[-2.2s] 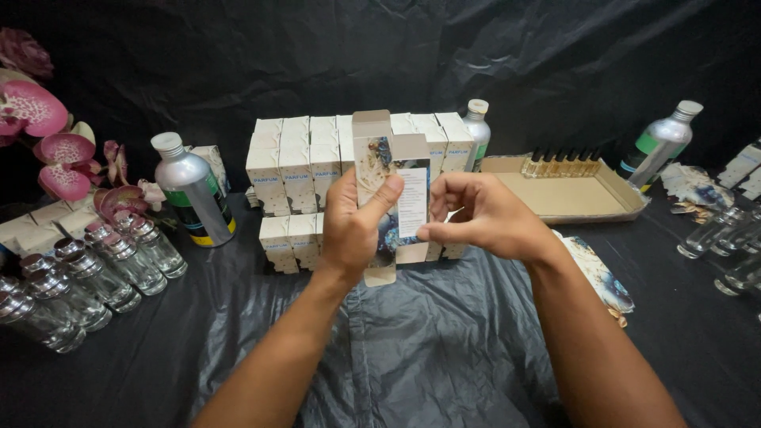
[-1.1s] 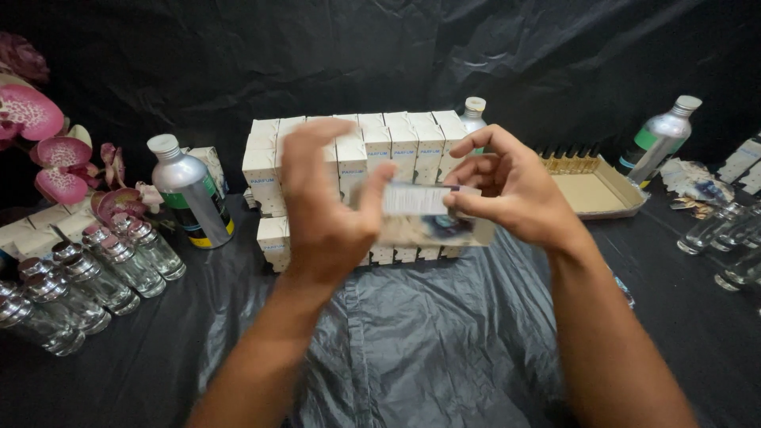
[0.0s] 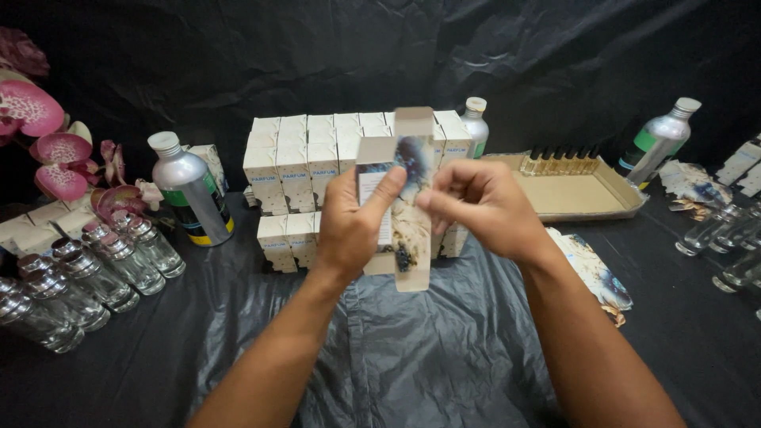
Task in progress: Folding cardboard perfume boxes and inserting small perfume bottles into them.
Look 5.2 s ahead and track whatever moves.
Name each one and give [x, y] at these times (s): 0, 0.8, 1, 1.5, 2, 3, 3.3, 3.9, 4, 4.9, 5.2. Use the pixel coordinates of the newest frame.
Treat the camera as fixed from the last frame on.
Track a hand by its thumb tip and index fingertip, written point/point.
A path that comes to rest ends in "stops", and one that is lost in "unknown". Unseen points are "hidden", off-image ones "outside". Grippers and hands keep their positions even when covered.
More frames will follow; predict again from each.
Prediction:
printed cardboard perfume box: [397, 202] [392, 203] [389, 202] [401, 209] [394, 206] [403, 202] [414, 211] [444, 239] [448, 242] [455, 247] [456, 248]
left hand: [401, 171]/[408, 191] [397, 168]/[404, 198] [389, 168]/[397, 195] [403, 179]/[408, 205] [400, 171]/[406, 202] [411, 180]/[412, 196] [444, 209]/[420, 188] [471, 264]/[442, 219] [474, 268]/[446, 224] stops
right hand: [420, 200]/[426, 204] [419, 212]/[423, 212] [416, 237]/[417, 231] [429, 192]/[432, 194] [421, 227]/[423, 223] [426, 217]/[418, 208] [425, 217]/[430, 207] [480, 139]/[453, 161] [467, 148]/[448, 171] [456, 189]/[448, 176] [458, 189]/[444, 170]

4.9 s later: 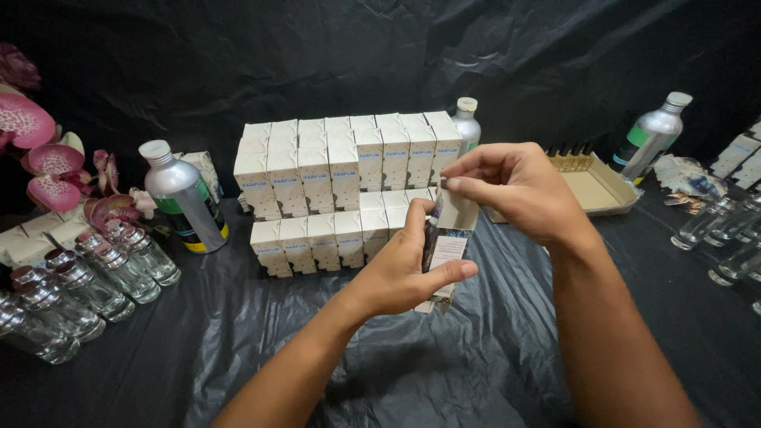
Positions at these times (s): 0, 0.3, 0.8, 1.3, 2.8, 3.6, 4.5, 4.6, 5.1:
printed cardboard perfume box: [448, 247] [449, 248] [450, 247] [448, 248] [450, 247] [448, 248] [447, 247] [447, 248] [440, 224]
left hand: [471, 272]/[443, 225] [471, 271]/[445, 225] [471, 274]/[445, 227] [474, 272]/[446, 226] [475, 272]/[446, 225] [470, 269]/[443, 224] [471, 274]/[445, 229] [470, 280]/[446, 233] [447, 241]/[420, 176]
right hand: [448, 190]/[439, 177] [449, 190]/[435, 171] [440, 187]/[440, 175] [447, 186]/[442, 173] [450, 190]/[438, 175] [457, 189]/[440, 175] [453, 203]/[442, 174] [457, 192]/[446, 173] [470, 164]/[472, 151]

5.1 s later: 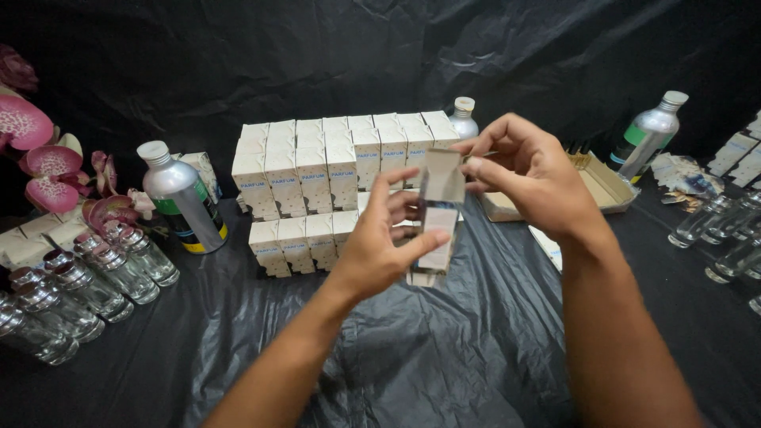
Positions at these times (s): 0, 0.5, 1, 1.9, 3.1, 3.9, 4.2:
printed cardboard perfume box: [438, 224] [435, 228] [435, 239] [430, 237] [494, 235] [508, 227] [509, 227]
left hand: [445, 240]/[417, 175] [443, 231]/[432, 162] [446, 237]/[441, 192] [439, 235]/[419, 188] [498, 251]/[487, 222] [515, 233]/[502, 204] [517, 232]/[504, 202]
right hand: [467, 163]/[470, 151] [466, 190]/[443, 186] [453, 162]/[446, 155] [444, 199]/[436, 189] [495, 171]/[498, 142] [529, 159]/[521, 143] [524, 158]/[517, 151]

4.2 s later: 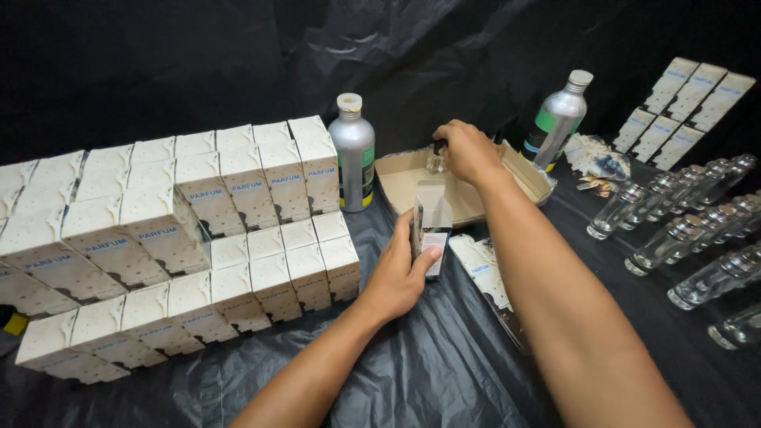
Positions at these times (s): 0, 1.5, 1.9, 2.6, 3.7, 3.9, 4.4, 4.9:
printed cardboard perfume box: [429, 239] [298, 338] [288, 356] [292, 358] [286, 360] [287, 362] stops
small black-capped perfume bottle: [435, 158] [277, 320] [277, 339] hidden hidden hidden hidden hidden
left hand: [438, 245]/[421, 207] [311, 355]/[287, 320] [306, 366]/[282, 332] [307, 365]/[285, 330] [302, 367]/[275, 312] [303, 368]/[293, 320] [297, 365]/[295, 326] [301, 373]/[297, 330]
right hand: [442, 147]/[434, 138] [288, 297]/[288, 270] [284, 334]/[285, 320] [286, 346]/[285, 329] [308, 344]/[295, 319] [312, 340]/[301, 320] [277, 279]/[270, 289] [265, 300]/[264, 285]

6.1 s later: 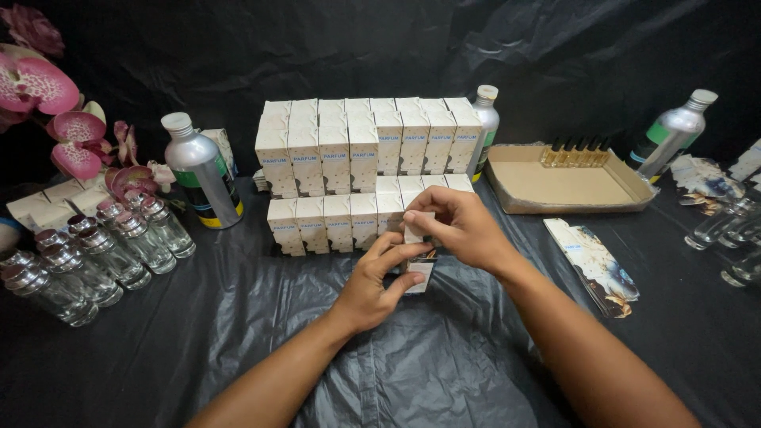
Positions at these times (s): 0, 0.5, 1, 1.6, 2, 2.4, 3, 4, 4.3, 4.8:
left hand: [423, 273]/[432, 245] [422, 273]/[431, 245] [423, 272]/[431, 245] [422, 273]/[431, 246] [423, 272]/[432, 245] [423, 273]/[432, 244] [422, 273]/[431, 244] [420, 271]/[400, 240] [421, 271]/[401, 239] [410, 258]/[410, 243]
right hand: [411, 217]/[405, 214] [414, 218]/[407, 214] [418, 220]/[410, 212] [411, 219]/[410, 214] [423, 216]/[414, 212] [413, 217]/[409, 213] [415, 219]/[410, 213] [424, 249]/[418, 241] [421, 255]/[421, 249] [430, 269]/[433, 249]

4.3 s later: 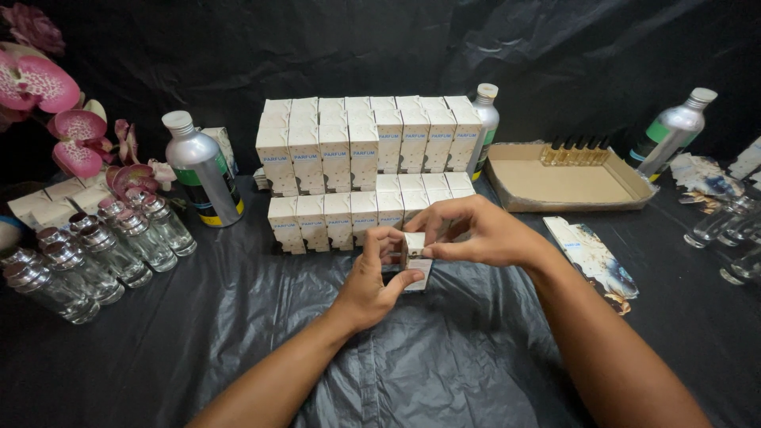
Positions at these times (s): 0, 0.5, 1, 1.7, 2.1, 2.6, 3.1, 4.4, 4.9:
printed cardboard perfume box: [416, 264] [421, 261] [419, 265] [413, 173] [394, 159] [393, 161] [393, 160] [366, 160] [366, 160]
left hand: [422, 270]/[402, 238] [412, 257]/[411, 242] [419, 271]/[414, 233] [360, 184]/[368, 162] [368, 161]/[375, 135] [370, 157]/[376, 136] [375, 147]/[381, 133] [565, 265]/[571, 257] [584, 246]/[578, 234]
right hand: [422, 253]/[423, 247] [432, 268]/[434, 248] [430, 273]/[429, 244] [431, 170]/[428, 149] [406, 155]/[401, 137] [406, 155]/[399, 139] [407, 151]/[393, 132] [581, 266]/[603, 253] [598, 253]/[615, 248]

